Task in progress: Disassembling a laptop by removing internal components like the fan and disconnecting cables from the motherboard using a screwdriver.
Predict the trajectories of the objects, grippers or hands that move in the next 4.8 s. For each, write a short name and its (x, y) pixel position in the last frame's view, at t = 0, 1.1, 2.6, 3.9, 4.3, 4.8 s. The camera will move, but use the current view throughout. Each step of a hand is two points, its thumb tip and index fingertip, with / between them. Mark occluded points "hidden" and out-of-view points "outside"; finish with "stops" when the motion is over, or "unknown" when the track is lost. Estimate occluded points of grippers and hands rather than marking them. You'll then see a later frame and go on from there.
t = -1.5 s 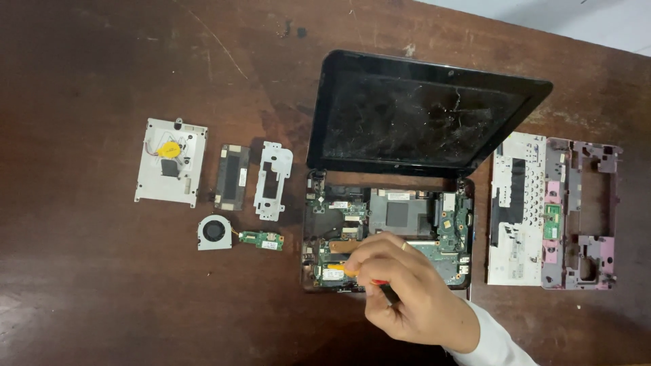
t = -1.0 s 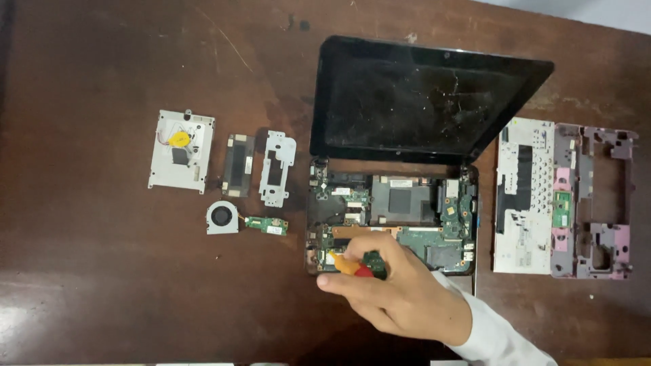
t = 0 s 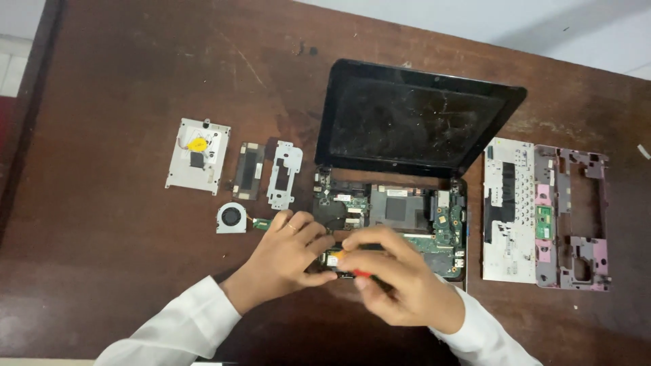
yellow screwdriver with red cap: (348, 261) (341, 266) (341, 268) (356, 264) (368, 274) (372, 279)
left hand: (339, 274)/(328, 241) (332, 266)/(321, 255) (340, 273)/(322, 246) stops
right hand: (357, 281)/(340, 264) (343, 286)/(328, 278) (353, 283)/(333, 269) (370, 277)/(356, 264) (375, 290)/(384, 282) (379, 304)/(391, 279)

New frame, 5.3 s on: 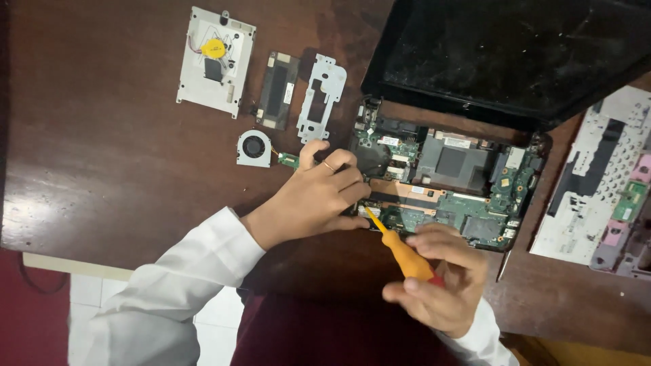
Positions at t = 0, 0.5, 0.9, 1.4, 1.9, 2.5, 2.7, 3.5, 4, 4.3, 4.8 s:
yellow screwdriver with red cap: (404, 253) (404, 245) (410, 248) (428, 260) (467, 247) (493, 247) (576, 277) (545, 253) (468, 241) (470, 243) (475, 244)
small wireless card with white label: (370, 211) (370, 211) (370, 211) (370, 211) (370, 211) (370, 211) (370, 211) (370, 211) (326, 205) (301, 202) (262, 196)
left hand: (369, 223)/(360, 192) (372, 219)/(361, 193) (372, 223)/(364, 197) (371, 205)/(358, 212) (288, 204)/(294, 204) (229, 190)/(228, 191) (235, 194)/(230, 189) (344, 226)/(341, 204) (362, 204)/(366, 202) (344, 211)/(345, 211) (304, 246)/(288, 213)
right hand: (390, 286)/(409, 278) (435, 276)/(428, 296) (446, 282)/(437, 304) (463, 313)/(459, 319) (512, 296)/(516, 298) (552, 279)/(544, 292) (598, 286)/(586, 289) (558, 254)/(544, 235) (459, 241)/(452, 218) (462, 239)/(456, 217) (470, 237)/(463, 217)

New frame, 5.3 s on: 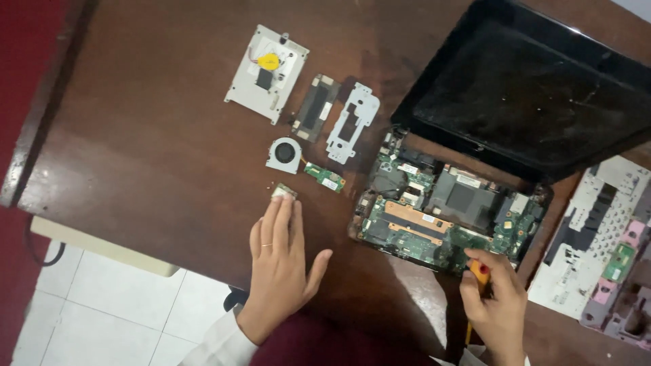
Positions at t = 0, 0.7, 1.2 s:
yellow screwdriver with red cap: (477, 282) (533, 299) (516, 283)
left hand: (329, 248)/(299, 204) (403, 270)/(412, 243) (400, 266)/(415, 243)
right hand: (473, 273)/(470, 253) (513, 283)/(593, 324) (490, 267)/(561, 306)

